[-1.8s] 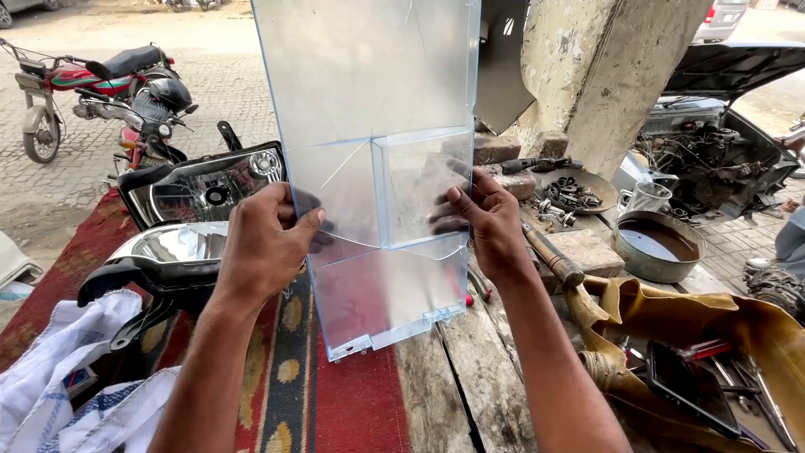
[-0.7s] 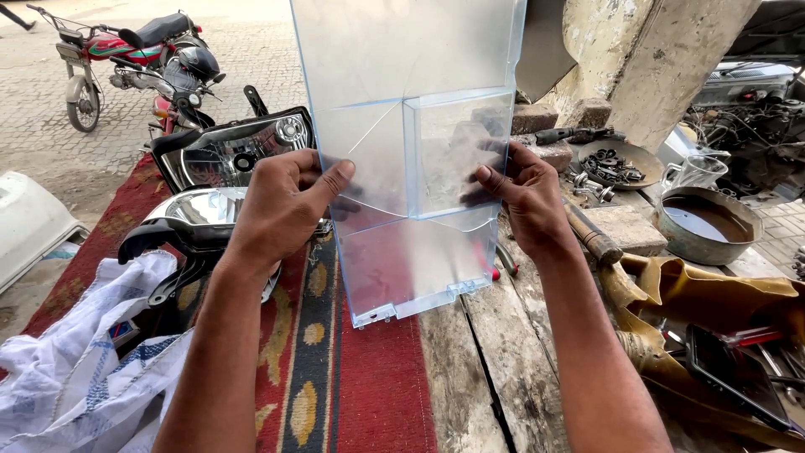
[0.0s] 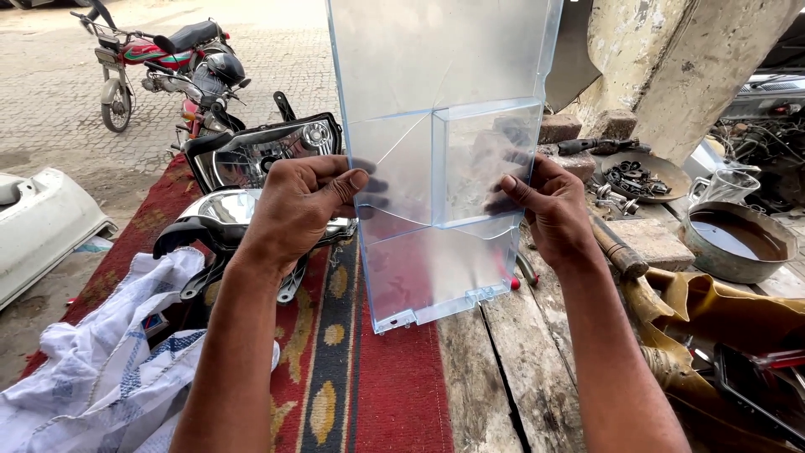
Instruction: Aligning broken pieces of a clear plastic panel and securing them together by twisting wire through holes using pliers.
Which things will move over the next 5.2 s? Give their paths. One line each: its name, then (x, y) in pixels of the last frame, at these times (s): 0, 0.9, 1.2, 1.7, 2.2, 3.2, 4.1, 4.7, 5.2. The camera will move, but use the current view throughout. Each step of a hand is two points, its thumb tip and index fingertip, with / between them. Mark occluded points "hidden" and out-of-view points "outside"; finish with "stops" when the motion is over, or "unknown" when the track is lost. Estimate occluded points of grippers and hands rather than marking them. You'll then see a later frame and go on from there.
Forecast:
cracked clear plastic panel: (435, 136) (436, 138) (430, 135) (427, 136) (420, 127) (414, 132) stops
red-handled needle-nose pliers: (522, 269) (522, 269) (522, 269) (547, 219) (576, 160) (566, 145) (570, 145) (581, 151) (584, 149)
left hand: (368, 171)/(376, 169) (367, 181)/(375, 175) (365, 188)/(376, 183) (363, 190)/(373, 182) (355, 188)/(360, 178) (353, 179)/(356, 178) (353, 180)/(360, 172) (349, 181)/(350, 188) (349, 185)/(351, 177)
right hand: (503, 182)/(507, 156) (520, 204)/(518, 209) (531, 243)/(519, 243) (485, 225)/(500, 236) (545, 149)/(558, 163) (572, 146)/(581, 147) (572, 148)/(585, 145) (580, 150)/(582, 156) (581, 151)/(586, 156)

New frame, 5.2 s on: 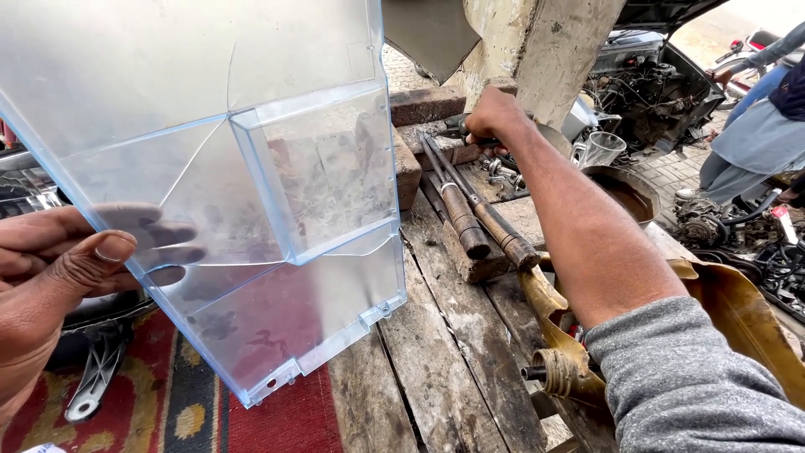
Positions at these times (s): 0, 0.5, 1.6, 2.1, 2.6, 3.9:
left hand: (133, 234)/(149, 214) (132, 237)/(142, 216) (127, 235)/(135, 228) (123, 241)/(102, 213) (121, 234)/(138, 231) (127, 242)/(135, 216)

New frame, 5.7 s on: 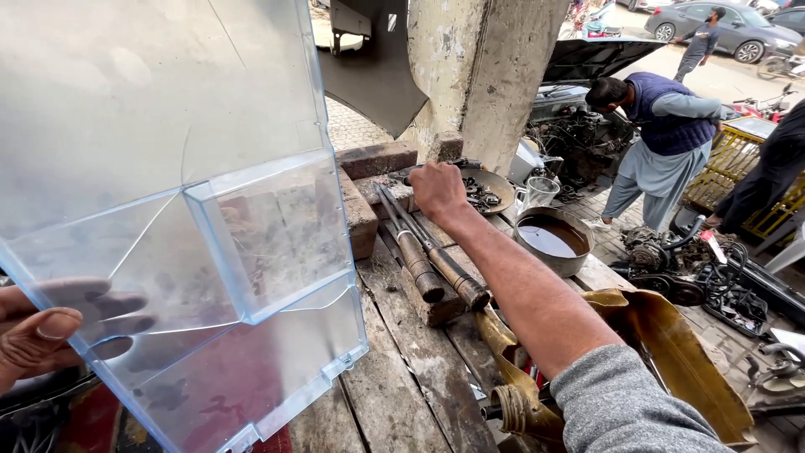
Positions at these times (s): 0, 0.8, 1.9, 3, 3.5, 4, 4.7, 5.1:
cracked clear plastic panel: (184, 208) (185, 209) (183, 215) (175, 237) stops
red-handled needle-nose pliers: (411, 179) (412, 178) (410, 175) (302, 373) (195, 408) (187, 408) (173, 421) (172, 421)
small bent metal wire: hidden hidden hidden (181, 308) (69, 369) (61, 373) (64, 374) (73, 372)
right hand: (418, 182)/(422, 195) (420, 177)/(426, 197) (419, 178)/(426, 190) (323, 404)/(318, 351) (235, 422)/(207, 379) (230, 420)/(200, 380) (237, 436)/(196, 387) (251, 438)/(197, 388)

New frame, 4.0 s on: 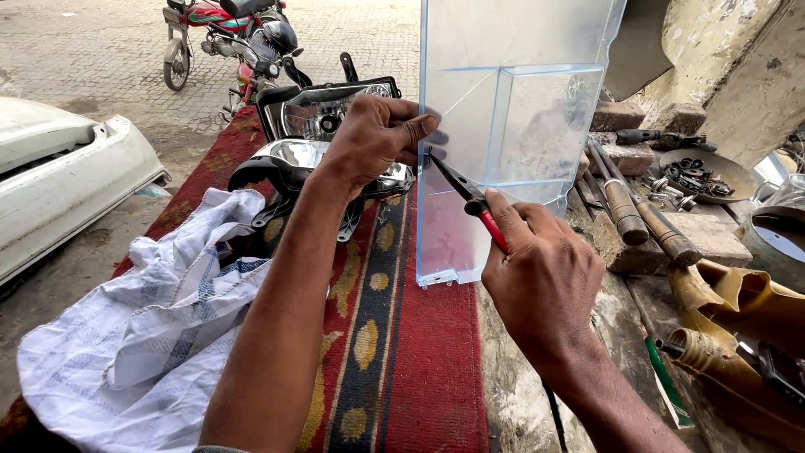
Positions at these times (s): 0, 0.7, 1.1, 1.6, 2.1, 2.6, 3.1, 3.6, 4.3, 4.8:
right hand: (495, 225)/(492, 190) (496, 236)/(489, 192) (503, 242)/(488, 194) (503, 243)/(490, 193) (493, 236)/(492, 191) (501, 234)/(495, 189) (517, 248)/(502, 188) (513, 247)/(500, 191) (507, 245)/(497, 192) (515, 237)/(504, 189)

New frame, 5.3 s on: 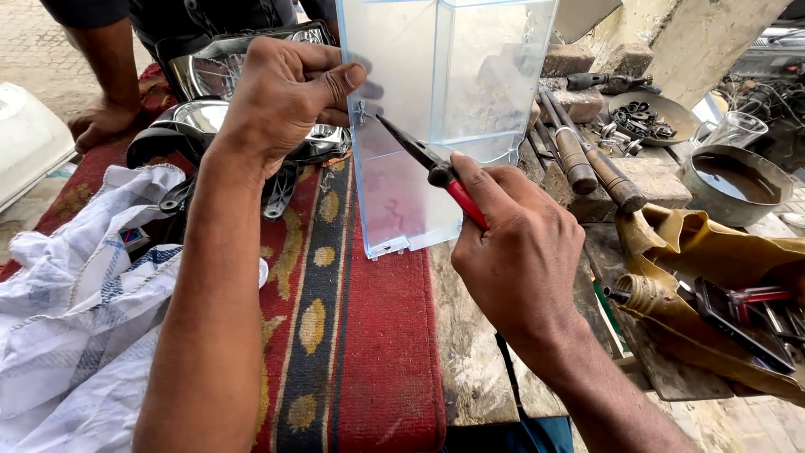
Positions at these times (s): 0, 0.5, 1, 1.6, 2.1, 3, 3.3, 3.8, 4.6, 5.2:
red-handled needle-nose pliers: (443, 175) (432, 173) (426, 167) (422, 168) (512, 107) (586, 128) (605, 143) stops
right hand: (479, 209)/(456, 153) (469, 204)/(443, 154) (452, 188)/(439, 149) (461, 198)/(434, 150) (539, 126)/(527, 90) (581, 113)/(620, 128) (673, 126)/(707, 146) (678, 147)/(714, 171) (472, 75)/(496, 71) (376, 156)/(382, 117)

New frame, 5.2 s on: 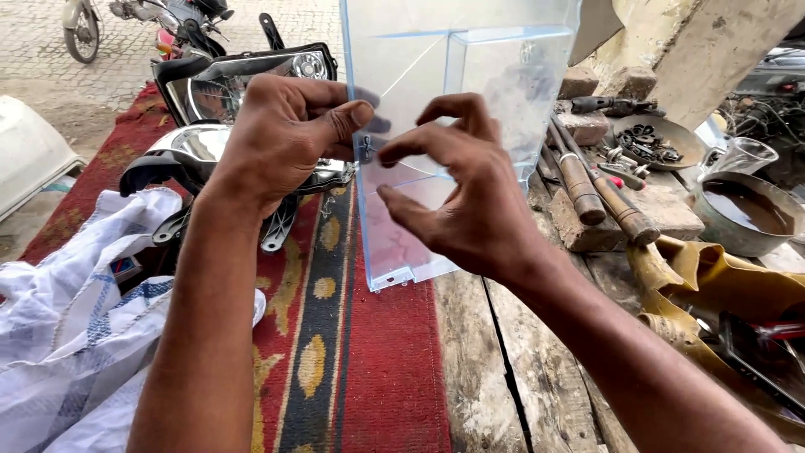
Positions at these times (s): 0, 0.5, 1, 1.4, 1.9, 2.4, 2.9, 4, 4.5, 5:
left hand: (376, 115)/(383, 107) (378, 114)/(385, 108) (375, 113)/(383, 110) (374, 113)/(383, 113) (374, 114)/(383, 113) (375, 115)/(384, 116) (375, 116)/(384, 113) (368, 118)/(363, 99) (368, 112)/(365, 105) (375, 121)/(374, 106)
right hand: (382, 193)/(389, 154) (394, 184)/(412, 176) (402, 204)/(391, 146) (379, 212)/(374, 158) (439, 205)/(373, 147) (448, 210)/(372, 150) (425, 204)/(381, 153) (678, 139)/(716, 148) (684, 169)/(717, 197) (748, 175)/(743, 177)

